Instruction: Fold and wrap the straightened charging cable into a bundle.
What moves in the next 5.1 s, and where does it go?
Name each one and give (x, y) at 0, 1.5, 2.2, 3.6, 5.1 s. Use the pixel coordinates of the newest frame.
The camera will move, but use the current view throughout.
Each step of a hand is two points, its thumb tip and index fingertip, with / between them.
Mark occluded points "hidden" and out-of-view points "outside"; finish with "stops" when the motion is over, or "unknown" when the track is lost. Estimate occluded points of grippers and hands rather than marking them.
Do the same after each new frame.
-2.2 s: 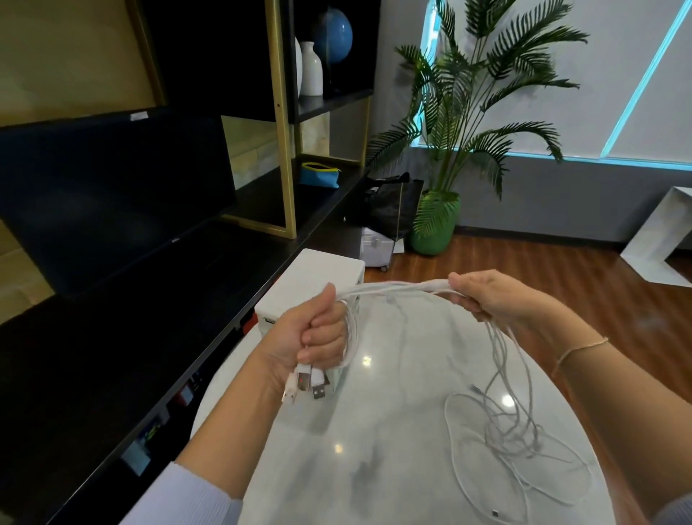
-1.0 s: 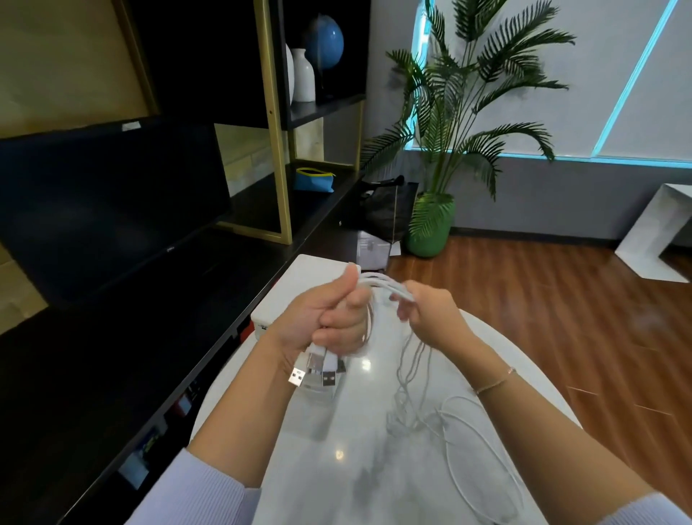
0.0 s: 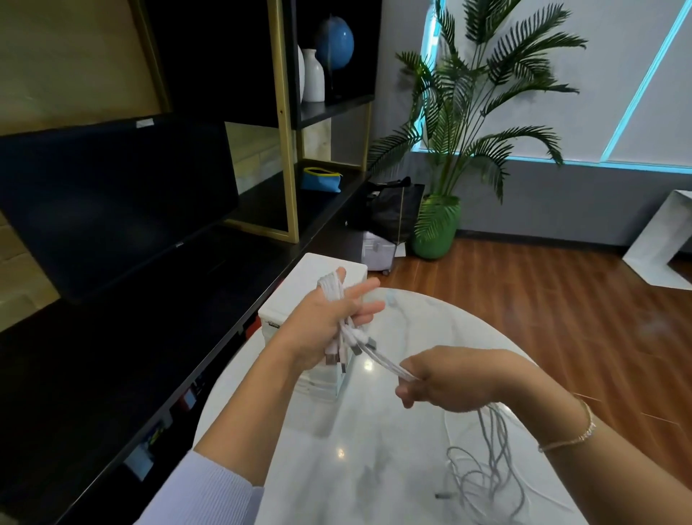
bunch of white USB charging cables: (341, 308) (367, 312) (343, 280) (346, 283) (386, 314)
left hand: (361, 293)/(356, 263) (343, 274)/(340, 318) (311, 243)/(316, 282) (329, 246)/(326, 282) (390, 300)/(392, 311)
right hand: (390, 387)/(395, 404) (443, 319)/(440, 329) (464, 340)/(481, 349) (462, 325)/(470, 339) (405, 199)/(378, 228)

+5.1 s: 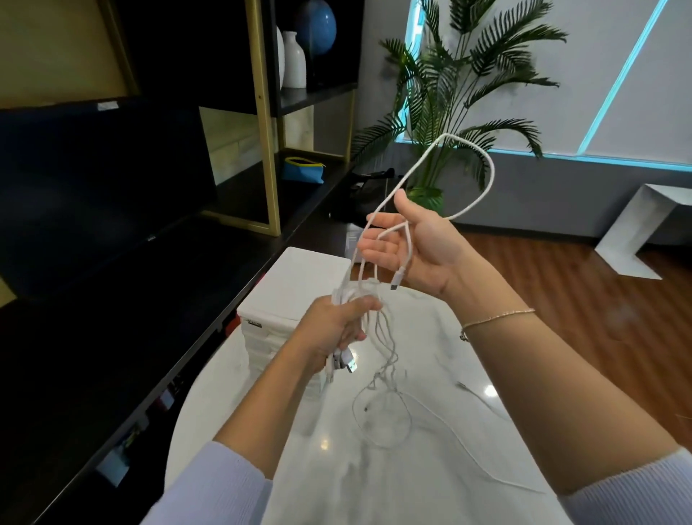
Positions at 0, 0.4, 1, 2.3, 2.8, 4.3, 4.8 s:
bunch of white USB charging cables: (371, 314) (335, 284) (356, 291) (334, 249) (346, 278) (354, 281) (342, 235)
left hand: (375, 299)/(377, 310) (331, 261)/(330, 280) (381, 297)/(376, 301) (327, 208)/(340, 231) (352, 233)/(358, 263) (357, 252)/(339, 284) (337, 202)/(323, 240)
right hand: (391, 194)/(363, 224) (491, 140)/(461, 157) (427, 200)/(399, 207) (443, 354)/(430, 391) (485, 418)/(487, 432) (433, 312)/(429, 313) (418, 361)/(438, 393)

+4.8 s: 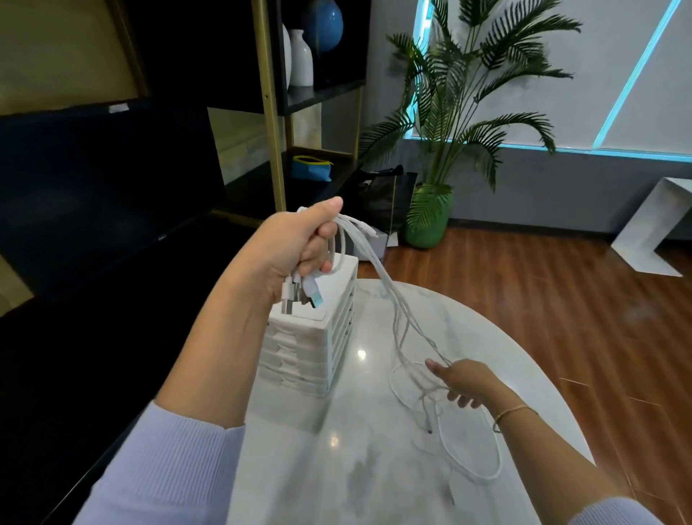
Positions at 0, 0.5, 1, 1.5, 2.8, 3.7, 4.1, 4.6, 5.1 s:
bunch of white USB charging cables: (348, 233) (350, 224) (376, 267) (370, 272) (358, 262) (347, 308) (354, 336) (342, 323) (372, 362)
left hand: (342, 199)/(327, 237) (340, 182)/(324, 224) (379, 225)/(362, 263) (372, 238)/(355, 275) (355, 226)/(339, 260) (377, 302)/(374, 324) (379, 321)/(402, 303) (371, 328)/(385, 326) (383, 322)/(398, 379)
right hand: (426, 359)/(446, 391) (451, 410)/(455, 391) (374, 327)/(360, 278) (387, 333)/(383, 344) (416, 386)/(416, 391) (369, 292)/(375, 304) (356, 331)/(348, 325) (356, 381)/(357, 390) (379, 333)/(400, 347)

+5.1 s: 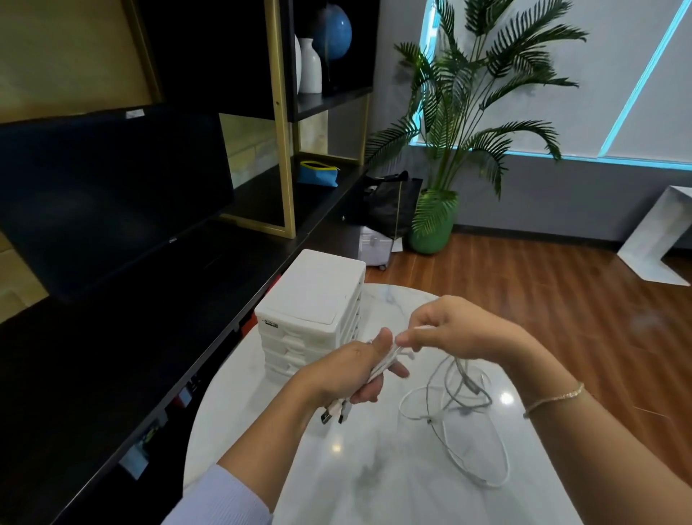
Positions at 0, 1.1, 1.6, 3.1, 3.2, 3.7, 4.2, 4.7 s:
bunch of white USB charging cables: (382, 365) (374, 343) (358, 328) (384, 284) (389, 291) (373, 306) (358, 317) (358, 298)
left hand: (394, 325)/(407, 382) (361, 300)/(368, 319) (330, 287)/(364, 290) (387, 262)/(409, 279) (393, 267)/(411, 285) (371, 265)/(397, 287) (354, 257)/(380, 284) (388, 303)/(390, 323)
right hand: (389, 337)/(410, 350) (385, 320)/(395, 364) (363, 383)/(354, 387) (424, 331)/(421, 274) (410, 311)/(388, 256) (382, 310)/(375, 324) (361, 363)/(362, 386) (358, 353)/(364, 356)

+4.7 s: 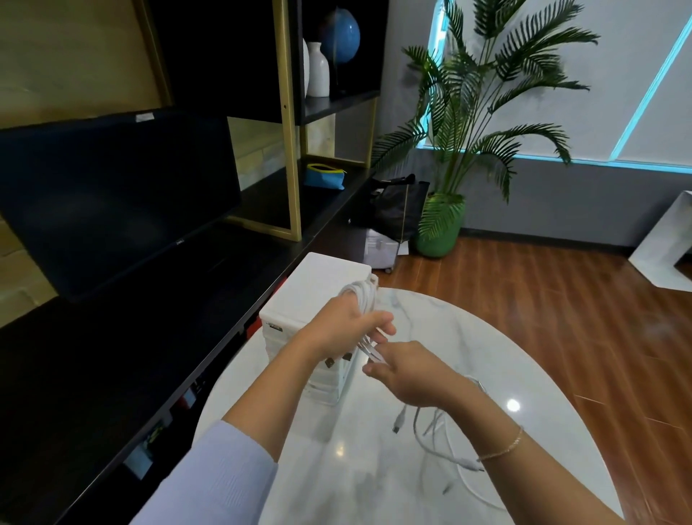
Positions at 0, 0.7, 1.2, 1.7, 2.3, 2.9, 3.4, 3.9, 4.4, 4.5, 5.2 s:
bunch of white USB charging cables: (362, 303) (409, 358) (386, 343) (379, 343) (374, 332) (364, 331) (371, 342) (372, 316) (381, 319) (383, 319) (386, 312)
left hand: (393, 309)/(395, 330) (401, 318)/(393, 360) (369, 298)/(380, 325) (355, 294)/(364, 323) (345, 290)/(357, 317) (382, 308)/(398, 312) (361, 298)/(390, 300) (395, 316)/(400, 310) (411, 334)/(413, 305) (410, 337)/(416, 298) (415, 317)/(407, 309)
right hand: (362, 360)/(368, 363) (400, 314)/(391, 322) (384, 335)/(372, 345) (374, 365)/(390, 383) (393, 343)/(409, 372) (383, 376)/(384, 391) (385, 381)/(389, 391) (373, 386)/(377, 396) (402, 383)/(398, 375) (396, 383)/(399, 378) (408, 372)/(415, 369)

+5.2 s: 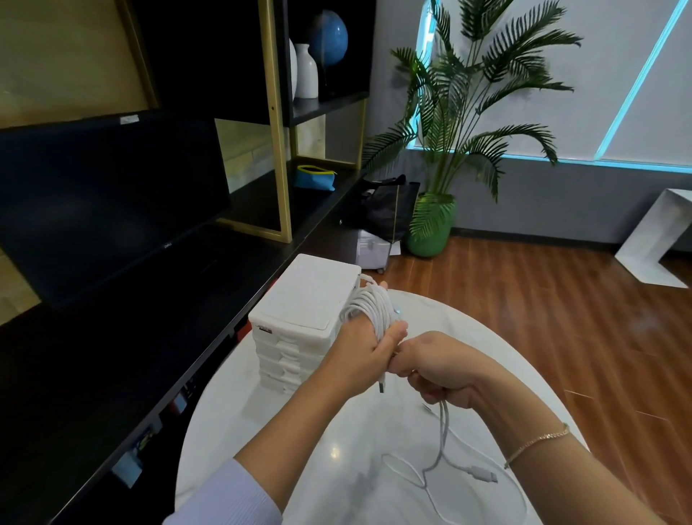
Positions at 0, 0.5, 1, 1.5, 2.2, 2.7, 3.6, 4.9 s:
bunch of white USB charging cables: (374, 312) (400, 368) (401, 382) (396, 365) (402, 366) (382, 363) (385, 378) (359, 383)
left hand: (402, 316)/(395, 308) (412, 346)/(398, 378) (415, 368)/(384, 391) (402, 369)/(403, 356) (386, 342)/(391, 329) (372, 341)/(371, 354) (395, 357)/(373, 346) (363, 364)/(348, 358)
right hand: (396, 371)/(403, 368) (398, 337)/(404, 337) (372, 328)/(375, 348) (387, 313)/(383, 334) (386, 355)/(383, 355) (385, 363)/(378, 353) (399, 355)/(408, 378) (468, 264)/(477, 263)

